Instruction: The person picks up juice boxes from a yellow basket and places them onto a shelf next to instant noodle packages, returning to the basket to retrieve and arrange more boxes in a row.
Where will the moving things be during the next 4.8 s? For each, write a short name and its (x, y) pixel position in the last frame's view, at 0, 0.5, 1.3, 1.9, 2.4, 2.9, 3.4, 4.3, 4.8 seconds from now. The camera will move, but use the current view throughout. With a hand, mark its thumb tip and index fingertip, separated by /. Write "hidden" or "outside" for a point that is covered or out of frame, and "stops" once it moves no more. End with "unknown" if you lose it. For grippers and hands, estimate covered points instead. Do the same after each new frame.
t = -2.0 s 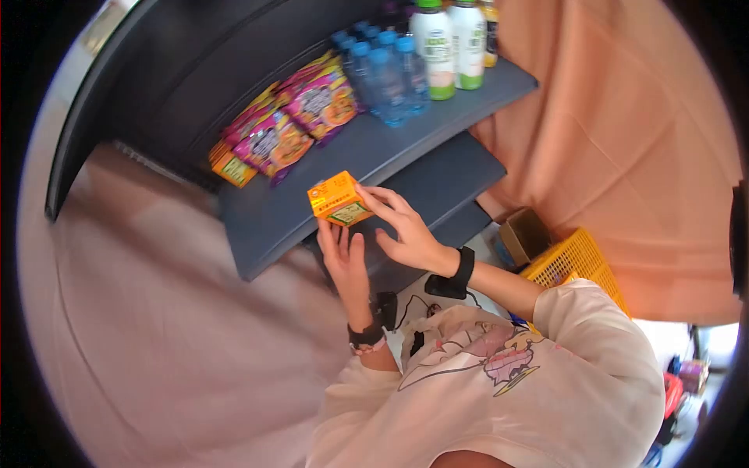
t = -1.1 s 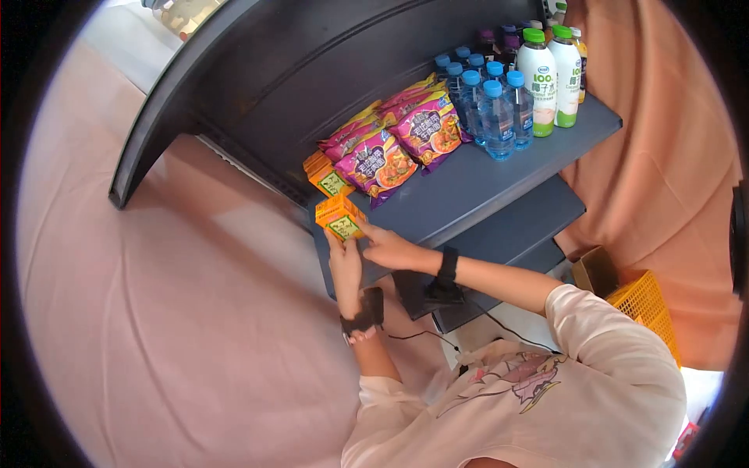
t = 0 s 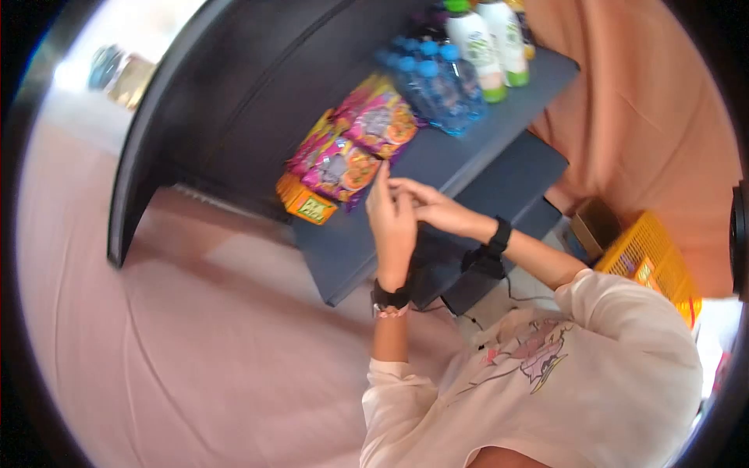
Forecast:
orange juice box: hidden (644, 273) (644, 273) (646, 270) (646, 273) (635, 208) (543, 175) (339, 243) (317, 220)
left hand: (401, 189)/(386, 165) (633, 258)/(647, 236) (640, 313)/(642, 300) (648, 270)/(644, 267) (647, 283)/(648, 267) (639, 232)/(632, 203) (557, 210)/(522, 174) (353, 258)/(325, 253) (333, 227)/(310, 221)
right hand: (402, 214)/(382, 186) (623, 249)/(626, 229) (635, 308)/(633, 307) (645, 284)/(646, 281) (641, 288)/(644, 280) (633, 243)/(641, 212) (561, 216)/(562, 165) (356, 243)/(356, 227) (333, 219)/(332, 205)

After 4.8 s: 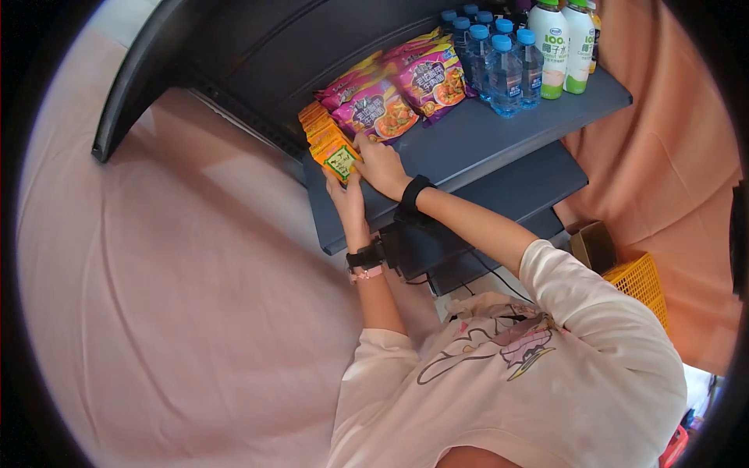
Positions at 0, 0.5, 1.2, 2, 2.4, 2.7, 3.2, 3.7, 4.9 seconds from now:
orange juice box: (624, 310) (624, 310) (624, 310) (624, 310) (624, 310) (624, 308) (611, 322) (636, 277) (399, 209)
left hand: (354, 171)/(329, 159) (354, 176)/(331, 164) (607, 250)/(602, 233) (578, 317)/(573, 312) (613, 314)/(614, 307) (622, 310)/(620, 307) (611, 325)/(609, 322) (635, 285)/(635, 272) (410, 236)/(375, 219)
right hand: (356, 161)/(359, 147) (373, 167)/(367, 152) (577, 248)/(578, 240) (606, 357)/(600, 358) (626, 321)/(620, 321) (628, 315)/(625, 318) (618, 329)/(613, 328) (637, 299)/(640, 285) (441, 243)/(425, 204)

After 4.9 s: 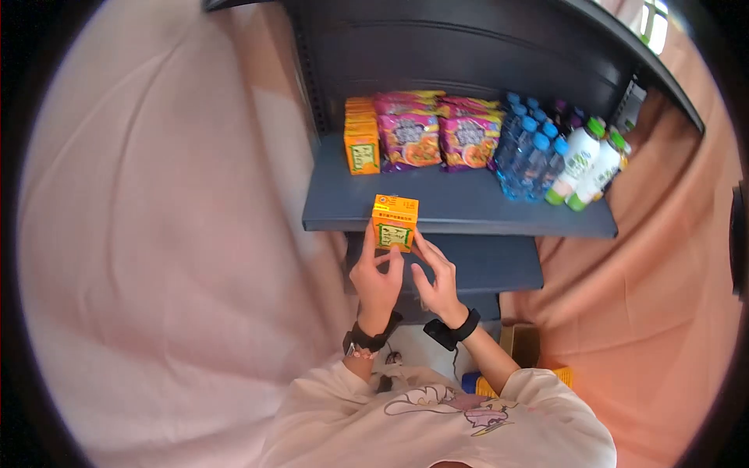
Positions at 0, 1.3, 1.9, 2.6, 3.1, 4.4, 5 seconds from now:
orange juice box: (394, 222) (362, 168) (358, 162) stops
orange juice box: (526, 420) (526, 420) (526, 420) (526, 420) (526, 420) (531, 415) (584, 368)
left hand: (393, 248)/(373, 219) (369, 187)/(343, 168) (517, 306)/(507, 264) (519, 421)/(525, 402) (520, 440)/(528, 414) (540, 418)/(526, 407) (581, 376)/(579, 353)
right hand: (414, 267)/(418, 229) (375, 183)/(383, 167) (487, 292)/(497, 274) (510, 407)/(521, 404) (500, 423)/(508, 421) (530, 417)/(532, 421) (572, 378)/(589, 373)

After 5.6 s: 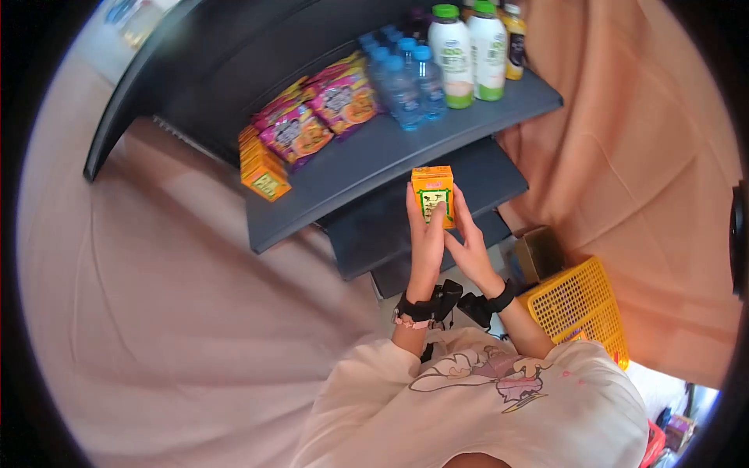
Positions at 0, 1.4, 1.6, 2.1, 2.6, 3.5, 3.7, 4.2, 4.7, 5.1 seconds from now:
orange juice box: (433, 197) (266, 192) stops
orange juice box: (575, 343) (575, 343) (575, 343) (575, 343) (575, 343) (575, 343) (575, 343) (575, 340) (563, 324) (553, 228)
left hand: (440, 203)/(417, 181) (266, 192)/(250, 187) (267, 192)/(251, 182) (266, 195)/(248, 181) (268, 213)/(245, 202) (577, 332)/(575, 334) (572, 336)/(571, 335) (578, 333)/(574, 338) (563, 327)/(562, 323) (550, 245)/(544, 225)
right hand: (442, 231)/(459, 184) (277, 198)/(278, 166) (275, 194)/(279, 165) (270, 195)/(274, 163) (359, 201)/(339, 178) (556, 331)/(558, 326) (564, 344)/(569, 340) (569, 342)/(582, 343) (562, 328)/(567, 324) (551, 248)/(564, 230)

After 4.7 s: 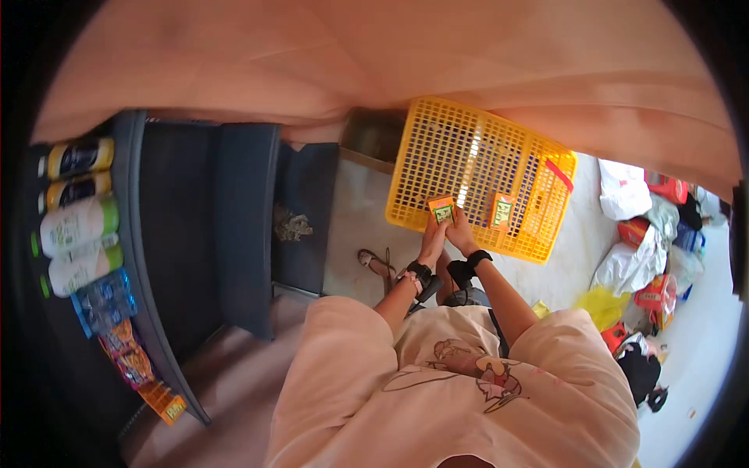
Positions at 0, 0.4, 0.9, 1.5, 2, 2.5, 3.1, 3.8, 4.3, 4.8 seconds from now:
orange juice box: (442, 211) (262, 226) (166, 415) (179, 421) stops
left hand: (443, 219)/(442, 210) (279, 248)/(260, 228) (189, 424)/(175, 413) (187, 422)/(179, 420) (188, 415)/(180, 415) (188, 417)/(179, 417) (142, 410)/(132, 400) (142, 404)/(140, 394) (151, 412)/(153, 409) (162, 429)/(163, 423)
right hand: (443, 220)/(449, 205) (292, 235)/(278, 206) (185, 405)/(160, 401) (182, 410)/(171, 408) (182, 408)/(173, 405) (181, 413)/(167, 406) stops

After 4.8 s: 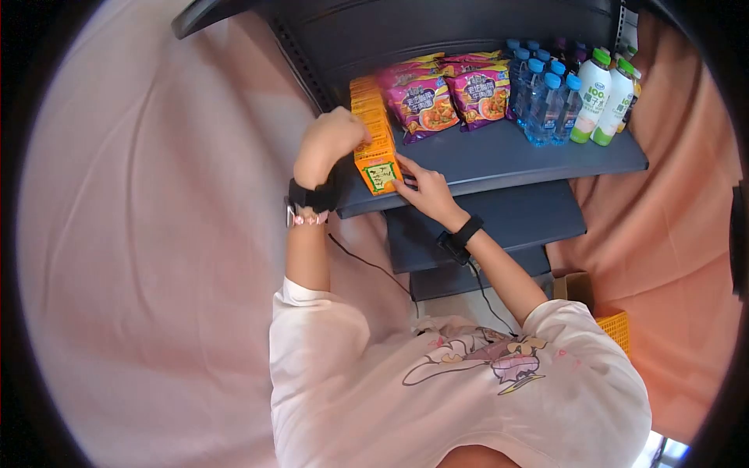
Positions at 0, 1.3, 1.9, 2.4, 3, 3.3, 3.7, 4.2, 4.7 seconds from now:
orange juice box: hidden (596, 399) (599, 402) (617, 391) (638, 287) (576, 230) (487, 180) (453, 137) (450, 134)
left hand: (358, 132)/(361, 135) (561, 383)/(560, 383) (583, 397)/(580, 400) (599, 391)/(605, 387) (611, 306)/(619, 269) (552, 269)/(546, 218) (478, 232)/(459, 178) (454, 190)/(428, 148) (392, 193)/(374, 174)
right hand: (395, 181)/(398, 152) (563, 386)/(566, 382) (578, 409)/(582, 407) (593, 396)/(602, 392) (619, 298)/(628, 285) (562, 251)/(572, 230) (497, 207)/(505, 181) (467, 166)/(470, 141) (463, 162)/(467, 139)

